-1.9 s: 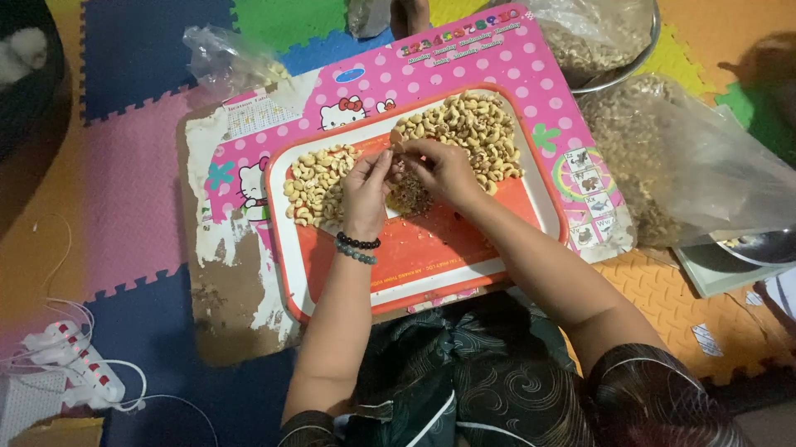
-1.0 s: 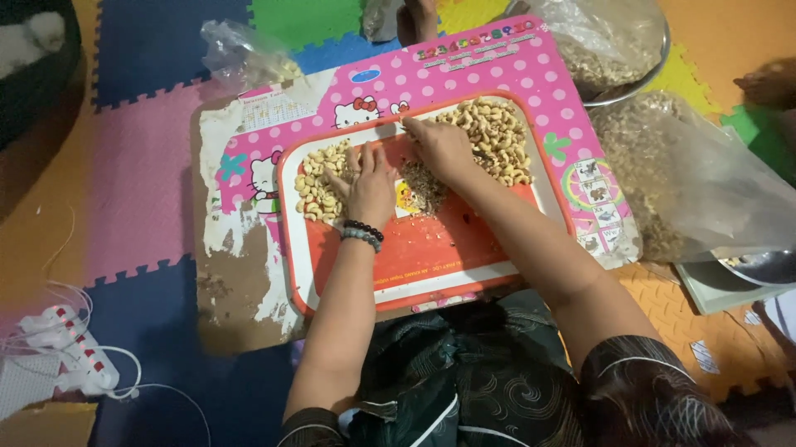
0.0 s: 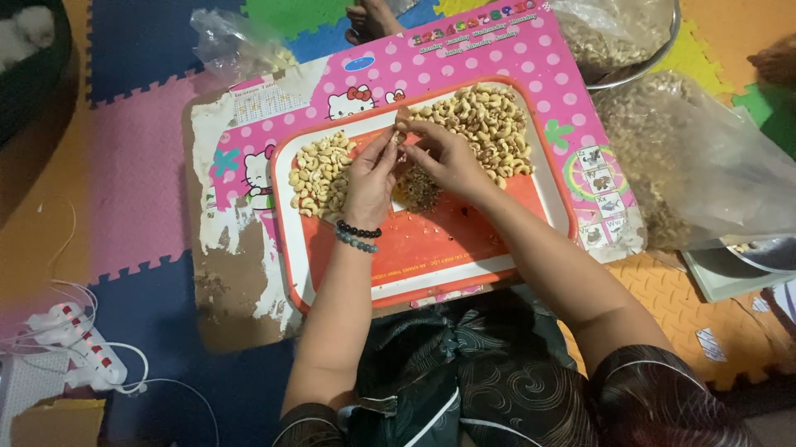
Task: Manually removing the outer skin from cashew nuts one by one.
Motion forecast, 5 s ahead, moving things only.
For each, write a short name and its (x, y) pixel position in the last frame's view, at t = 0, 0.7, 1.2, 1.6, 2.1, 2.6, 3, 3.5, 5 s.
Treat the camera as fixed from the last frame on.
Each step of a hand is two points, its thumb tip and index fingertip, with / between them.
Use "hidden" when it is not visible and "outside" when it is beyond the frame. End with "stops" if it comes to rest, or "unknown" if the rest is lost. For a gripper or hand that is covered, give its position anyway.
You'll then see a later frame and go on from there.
small peeling knife: (404, 125) (405, 133) (414, 125) (449, 115) (430, 118) (411, 123) (418, 120) (403, 127) (403, 131)
right hand: (406, 149)/(398, 120) (411, 147)/(402, 135) (414, 140)/(407, 121) (435, 119)/(436, 91) (417, 133)/(407, 113) (404, 141)/(404, 110) (420, 137)/(412, 116) (405, 150)/(401, 124) (409, 145)/(400, 128)

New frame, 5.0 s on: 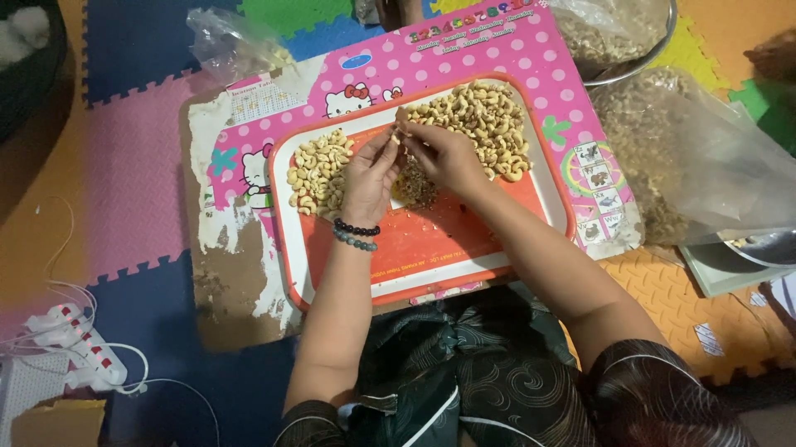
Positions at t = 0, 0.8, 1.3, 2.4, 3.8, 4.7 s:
small peeling knife: (403, 128) (520, 146) hidden (400, 121) hidden (415, 115)
cashew nut: (396, 139) (362, 149) hidden hidden hidden hidden
left hand: (394, 143)/(393, 129) (379, 140)/(372, 122) (394, 149)/(393, 126) (390, 143)/(385, 130) (397, 144)/(391, 138) (376, 134)/(392, 144)
right hand: (409, 142)/(400, 125) (446, 115)/(444, 84) (421, 132)/(407, 104) (403, 143)/(397, 122) (413, 139)/(397, 127) (416, 131)/(407, 120)

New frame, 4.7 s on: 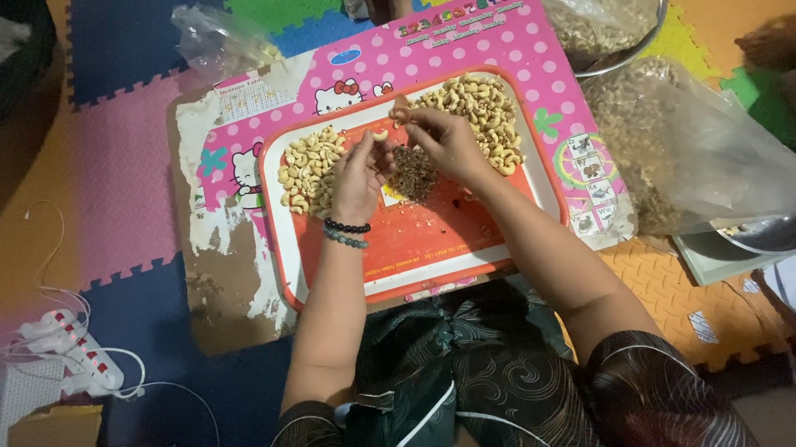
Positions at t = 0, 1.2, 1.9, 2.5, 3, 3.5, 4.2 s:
small peeling knife: (405, 112) (408, 119) (393, 123) stops
left hand: (367, 131)/(383, 142) (392, 143)/(394, 135) (380, 138)/(378, 127) (378, 136)/(378, 124) (378, 138)/(378, 128) (379, 136)/(381, 133) (376, 137)/(379, 138)
right hand: (407, 127)/(398, 117) (401, 141)/(397, 99) (397, 144)/(390, 129) (398, 144)/(390, 131) (399, 146)/(390, 136) (401, 141)/(390, 137) (406, 136)/(393, 126)

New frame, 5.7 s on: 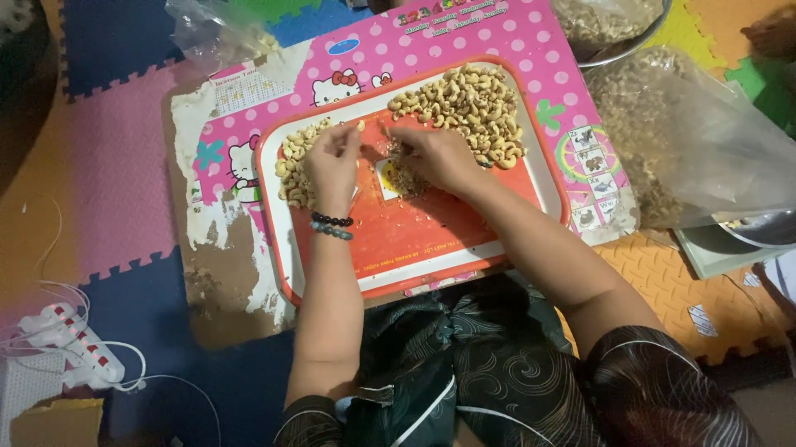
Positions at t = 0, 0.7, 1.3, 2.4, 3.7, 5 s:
small peeling knife: hidden (430, 95) (502, 138) (394, 119) stops
left hand: (357, 133)/(353, 128) (384, 140)/(387, 129) (379, 136)/(371, 123) (385, 135)/(380, 125) stops
right hand: (404, 161)/(386, 131) (413, 111)/(417, 69) (424, 118)/(411, 89) (400, 141)/(391, 122) (409, 142)/(396, 127) (403, 138)/(393, 130)

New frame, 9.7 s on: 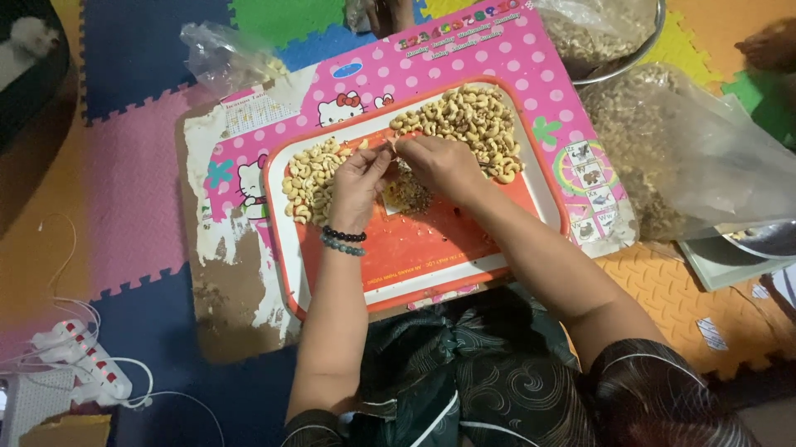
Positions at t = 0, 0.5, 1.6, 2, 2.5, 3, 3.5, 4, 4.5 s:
small peeling knife: (390, 134) (391, 137) (388, 136) (514, 153) (507, 160) (511, 168) (419, 125) (405, 124) (397, 133)
left hand: (385, 153)/(386, 154) (380, 151)/(385, 150) (392, 153)/(383, 146) (341, 153)/(331, 130) (402, 158)/(404, 151) (386, 157)/(386, 140) (395, 156)/(391, 137) (391, 151)/(390, 143) (390, 150)/(389, 148)
right hand: (405, 148)/(401, 149) (404, 157)/(392, 139) (405, 159)/(391, 141) (447, 121)/(440, 73) (444, 137)/(429, 112) (448, 146)/(436, 114) (404, 151)/(405, 106) (406, 144)/(397, 127) (404, 152)/(395, 141)

